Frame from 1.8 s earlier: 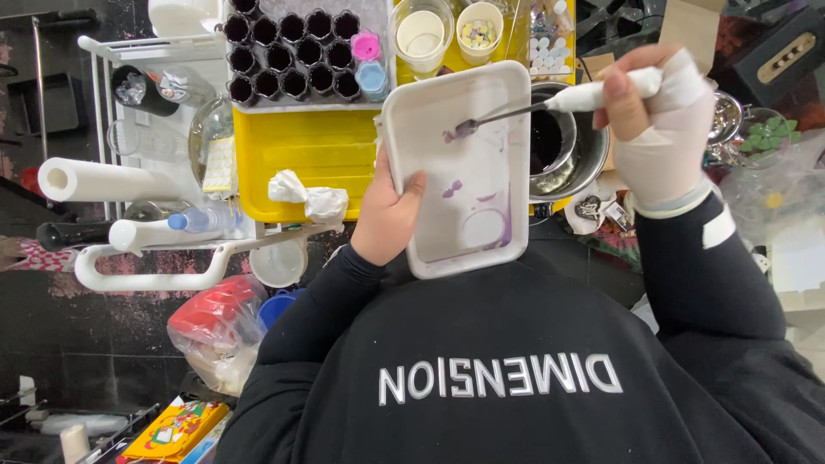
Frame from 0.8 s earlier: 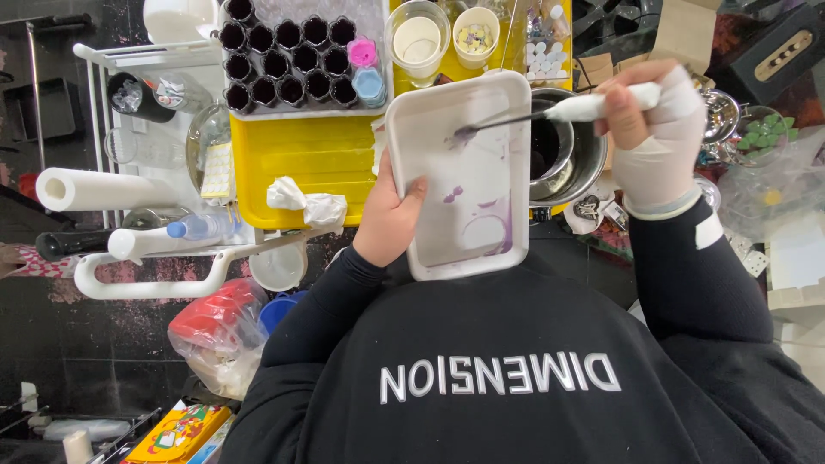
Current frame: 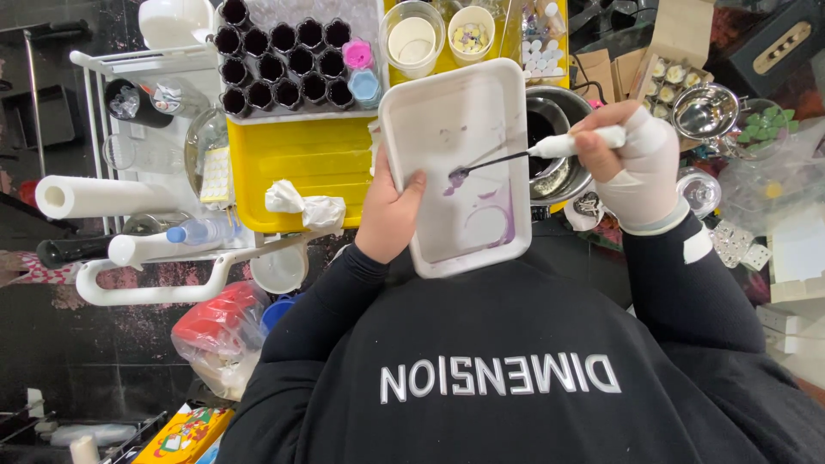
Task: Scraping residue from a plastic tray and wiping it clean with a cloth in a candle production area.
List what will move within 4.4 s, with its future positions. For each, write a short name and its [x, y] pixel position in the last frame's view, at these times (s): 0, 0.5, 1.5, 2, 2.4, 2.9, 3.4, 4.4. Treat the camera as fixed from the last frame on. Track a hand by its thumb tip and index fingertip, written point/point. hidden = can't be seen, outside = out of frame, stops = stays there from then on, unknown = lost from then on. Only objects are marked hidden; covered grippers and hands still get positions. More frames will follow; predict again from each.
long metal spoon with white handle: [539, 151] [560, 153] [537, 172] [535, 170] [541, 175] [548, 164] [541, 166] [535, 163]
right hand: [580, 135]/[586, 138] [609, 157]/[621, 152] [582, 174]/[564, 163] [581, 171]/[560, 158] [585, 174]/[567, 164] [596, 168]/[573, 153] [588, 168]/[569, 154] [577, 163]/[552, 154]

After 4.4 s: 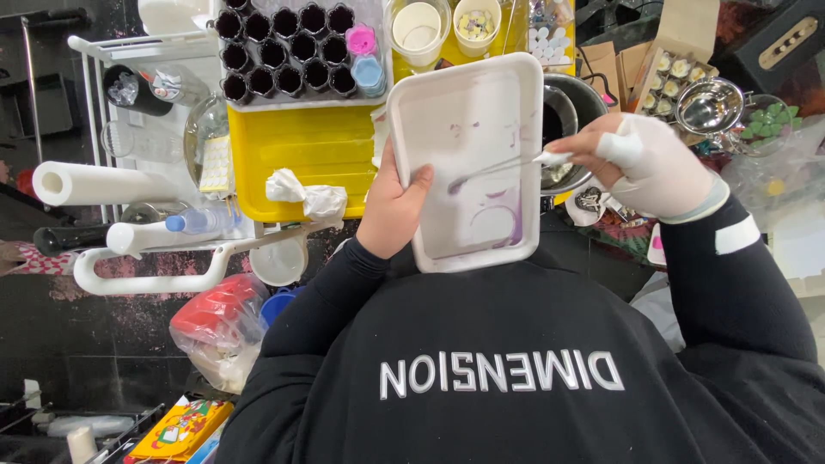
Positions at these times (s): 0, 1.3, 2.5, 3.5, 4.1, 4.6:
white plastic tray: [467, 162] [463, 162] [472, 166] [467, 131] [443, 119] [441, 121]
long metal spoon with white handle: [539, 159] [536, 170] [573, 121] [580, 164] [560, 175] [574, 159]
left hand: [428, 168]/[414, 125] [427, 167]/[418, 128] [435, 172]/[427, 136] [433, 173]/[431, 148] [413, 163]/[406, 139] [413, 165]/[405, 141]
right hand: [581, 159]/[556, 149] [570, 167]/[550, 160] [611, 129]/[605, 120] [621, 170]/[609, 160] [597, 183]/[584, 169] [606, 164]/[596, 152]

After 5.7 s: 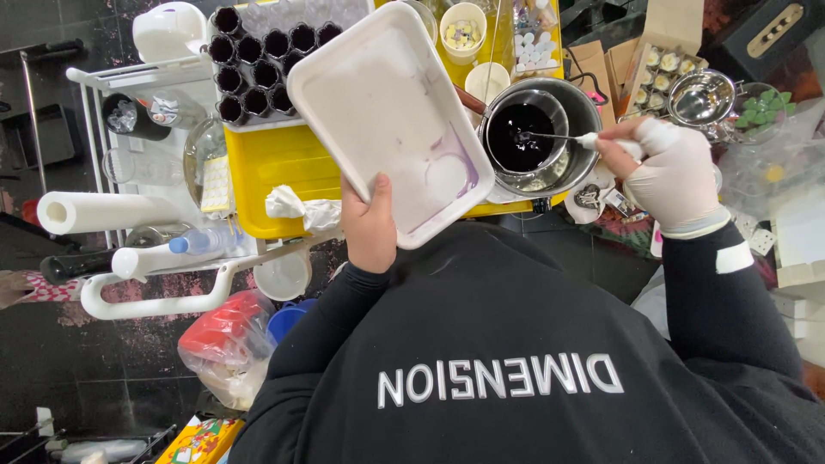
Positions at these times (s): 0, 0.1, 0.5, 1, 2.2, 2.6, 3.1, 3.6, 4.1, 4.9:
white plastic tray: [392, 124] [395, 124] [398, 131] [397, 121] [404, 122] [402, 123] [404, 121] [405, 112] [391, 111] [362, 110]
long metal spoon with white handle: [580, 139] [577, 139] [597, 128] [607, 138] [620, 129] [639, 115] [642, 119] [548, 168] [492, 145] [506, 170]
left hand: [381, 177]/[370, 155] [384, 178]/[372, 155] [386, 182]/[375, 159] [386, 178]/[376, 157] [392, 178]/[382, 155] [393, 181]/[383, 157] [393, 179]/[384, 157] [403, 172]/[381, 149] [396, 180]/[361, 153] [385, 182]/[347, 162]
right hand: [600, 146]/[605, 136] [597, 146]/[603, 134] [623, 134]/[628, 132] [642, 144]/[646, 137] [654, 110]/[662, 111] [678, 97]/[686, 90] [691, 99]/[699, 101] [564, 193]/[592, 178] [504, 164]/[515, 171] [523, 183]/[538, 189]

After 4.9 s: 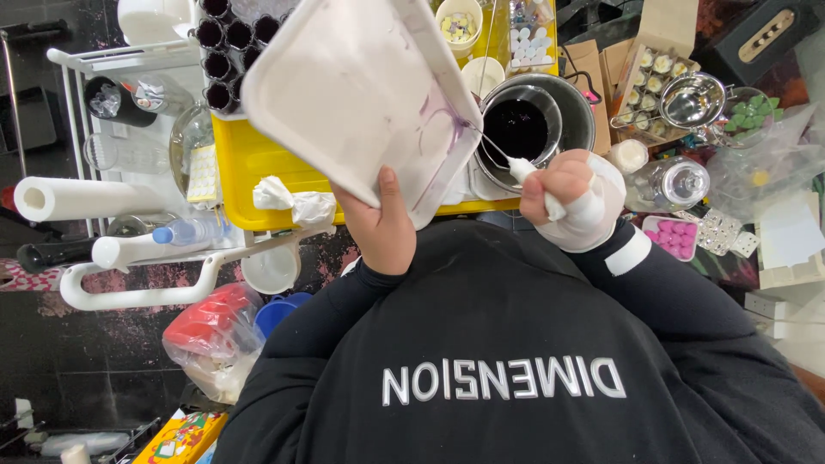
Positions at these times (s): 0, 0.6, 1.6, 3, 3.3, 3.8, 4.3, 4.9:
long metal spoon with white handle: [511, 161] [505, 188] [562, 142] [513, 177] [550, 136] [507, 146] [497, 163] [533, 156]
left hand: [386, 171]/[348, 149] [381, 169]/[336, 149] [384, 170]/[344, 143] [378, 173]/[330, 155] [389, 175]/[346, 153] [393, 183]/[363, 167] [384, 181]/[350, 167] [383, 162]/[344, 138]
right hand: [527, 174]/[542, 180] [517, 205]/[531, 207] [615, 135]/[616, 151] [555, 176]/[559, 181] [598, 109]/[591, 130] [537, 105]/[542, 120] [536, 122]/[534, 135] [586, 149]/[594, 139]

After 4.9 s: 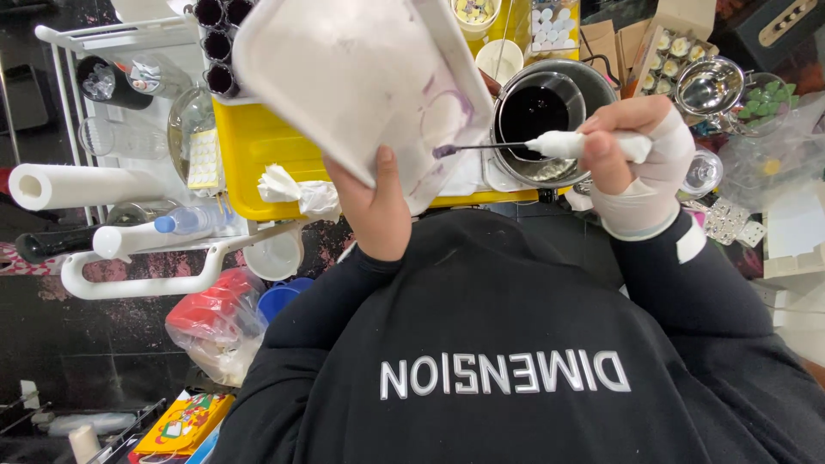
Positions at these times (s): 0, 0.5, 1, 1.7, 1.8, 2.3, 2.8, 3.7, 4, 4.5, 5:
white plastic tray: [363, 80] [438, 75] [493, 80] [489, 78] [497, 80] [493, 79] [335, 68] [382, 95] [414, 100] [449, 111] [446, 112]
long metal spoon with white handle: [539, 144] [524, 172] [523, 152] [569, 134] [551, 147] [587, 132] [607, 128] [569, 118] [566, 124] [587, 103] [586, 125]
left hand: [384, 150]/[343, 124] [420, 118]/[396, 73] [449, 123]/[432, 69] [446, 127]/[427, 75] [449, 128]/[432, 76] [447, 129]/[430, 76] [346, 135]/[306, 106] [378, 177]/[336, 123] [408, 205]/[369, 122] [361, 145]/[358, 97] [318, 129]/[371, 106]
right hand: [594, 137]/[602, 127] [556, 182]/[569, 167] [551, 152]/[563, 133] [608, 124]/[620, 114] [589, 149]/[592, 127] [623, 132]/[635, 115] [642, 122]/[647, 120] [592, 101]/[594, 99] [588, 106]/[594, 105] [613, 86]/[618, 94] [595, 110]/[601, 106]

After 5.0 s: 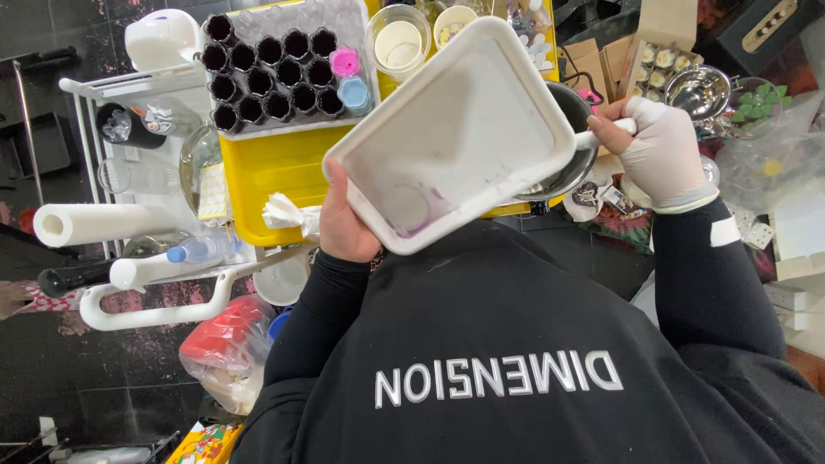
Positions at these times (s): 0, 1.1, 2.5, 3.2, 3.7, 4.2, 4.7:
white plastic tray: [450, 137] [407, 114] [417, 123] [418, 127] [413, 128] [413, 127] [422, 129]
long metal spoon with white handle: [585, 139] [585, 143] [616, 135] [627, 117] [628, 114] [614, 132] [611, 142]
left hand: [329, 162]/[377, 136] [306, 152]/[331, 124] [320, 156]/[344, 126] [324, 158]/[349, 131] [321, 162]/[343, 134] [320, 162]/[344, 134] [329, 161]/[351, 131]
right hand: [593, 125]/[599, 121] [622, 133]/[626, 130] [649, 120]/[659, 125] [659, 77]/[673, 84] [668, 72]/[678, 76] [648, 126]/[667, 130] [646, 144]/[658, 141]

